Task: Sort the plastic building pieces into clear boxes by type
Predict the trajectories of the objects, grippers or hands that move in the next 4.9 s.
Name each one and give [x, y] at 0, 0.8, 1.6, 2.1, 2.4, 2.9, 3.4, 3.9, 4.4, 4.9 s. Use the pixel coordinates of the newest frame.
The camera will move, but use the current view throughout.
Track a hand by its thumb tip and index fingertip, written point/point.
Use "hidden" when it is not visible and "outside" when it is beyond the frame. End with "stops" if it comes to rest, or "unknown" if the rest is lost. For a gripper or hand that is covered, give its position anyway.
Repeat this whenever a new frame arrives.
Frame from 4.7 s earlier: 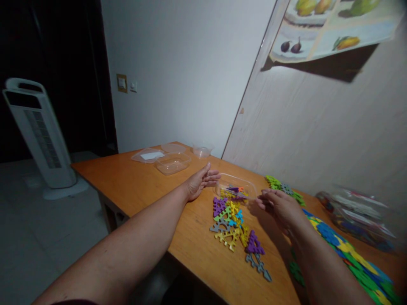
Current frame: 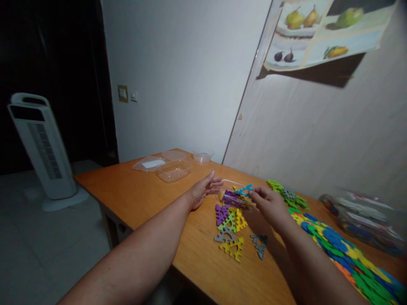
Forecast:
blue triangular piece: [245, 190] [228, 194] stops
yellow triangular piece: [240, 221] [240, 221] [250, 202] [240, 194] [240, 194] [240, 194] [240, 194] [240, 194] hidden hidden
gray triangular piece: [259, 245] [259, 245] [259, 245] [259, 245] [262, 244] [259, 202] [240, 198] [240, 198] hidden hidden
yellow triangular piece: [233, 248] [233, 248] [233, 248] [233, 248] [233, 248] [233, 248] [233, 248] [236, 241] [240, 194] [240, 194]
right hand: [249, 191]/[250, 197] [255, 197]/[259, 204] [248, 199]/[254, 204] [259, 224]/[258, 219] [269, 257]/[262, 239] [259, 210]/[267, 215] [252, 218]/[257, 222] [242, 237]/[249, 235] [246, 211]/[252, 215] [233, 243]/[240, 236]

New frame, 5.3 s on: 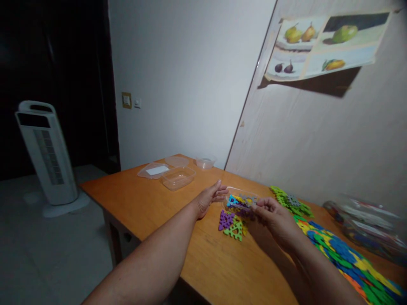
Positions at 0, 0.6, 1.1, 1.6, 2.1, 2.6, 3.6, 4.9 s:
lime green triangular piece: [234, 230] [234, 231] [238, 236] [246, 215] [251, 199] [251, 202] [251, 208] hidden
purple triangular piece: [225, 220] [225, 220] [225, 220] [225, 220] [225, 220] [225, 220] [224, 221] [243, 204]
right hand: [251, 207]/[257, 210] [236, 238]/[241, 234] [241, 242]/[244, 240] unknown

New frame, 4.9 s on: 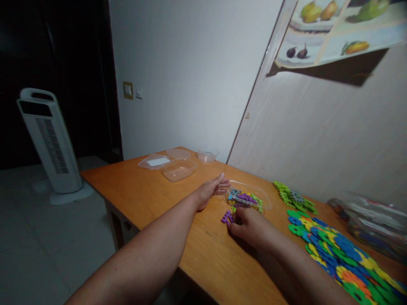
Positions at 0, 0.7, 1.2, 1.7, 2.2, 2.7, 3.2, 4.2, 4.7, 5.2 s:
clear rectangular box: [248, 197] [248, 197] [248, 197] [248, 197] [248, 197] [248, 197] [242, 198] [240, 196] [241, 196] [246, 199]
purple triangular piece: [228, 218] [245, 196] [245, 196] [245, 196] [245, 196] hidden hidden hidden hidden hidden
yellow triangular piece: hidden [246, 224] [249, 218] [259, 202] [257, 200] [257, 200] hidden hidden hidden hidden
lime green triangular piece: [238, 216] [238, 216] [238, 216] [238, 216] [236, 223] [235, 193] stops
left hand: [223, 175]/[231, 183] [223, 176]/[231, 183] [224, 175]/[231, 183] [223, 175]/[231, 183] [223, 176]/[231, 183] [223, 175]/[230, 183] [223, 176]/[228, 181] [226, 175]/[230, 183] [225, 175]/[230, 183] [208, 165]/[210, 170]
right hand: [233, 226]/[236, 228] [247, 220]/[253, 220] [254, 225]/[251, 217] [259, 206]/[258, 207] [249, 230]/[250, 229] [265, 194]/[267, 191] [263, 203]/[264, 195] [242, 206]/[239, 198] [243, 205]/[241, 198] [224, 220]/[229, 225]

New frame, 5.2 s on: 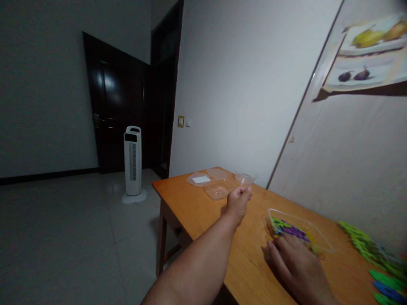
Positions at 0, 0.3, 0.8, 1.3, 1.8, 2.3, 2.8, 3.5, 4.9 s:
clear rectangular box: [298, 234] [298, 234] [298, 234] [298, 234] [298, 234] [295, 229] [292, 229] [289, 226] [290, 232]
clear rectangular lid: [199, 179] [199, 179] [198, 178] [199, 177] [199, 162] [268, 194] [273, 201] [271, 199] [292, 222]
left hand: [250, 187]/[251, 193] [220, 173]/[222, 176] [200, 185]/[201, 185] [200, 186]/[201, 185] [202, 170]/[202, 168] [255, 179]/[254, 180] [257, 192]/[254, 194] [253, 191]/[253, 192] [270, 202]/[267, 208]

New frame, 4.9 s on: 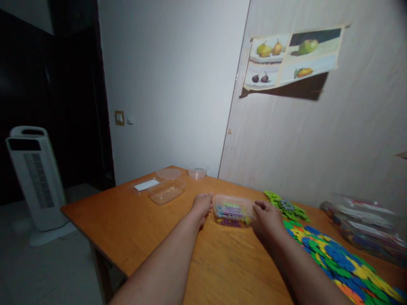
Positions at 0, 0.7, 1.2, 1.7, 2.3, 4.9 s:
left hand: [215, 194]/[212, 200] [217, 203]/[214, 205] [217, 205]/[216, 205] [217, 206]/[216, 204] [218, 205]/[215, 204] [215, 200]/[215, 205]
right hand: [255, 206]/[253, 203] [251, 206]/[248, 207] [251, 208]/[247, 216] stops

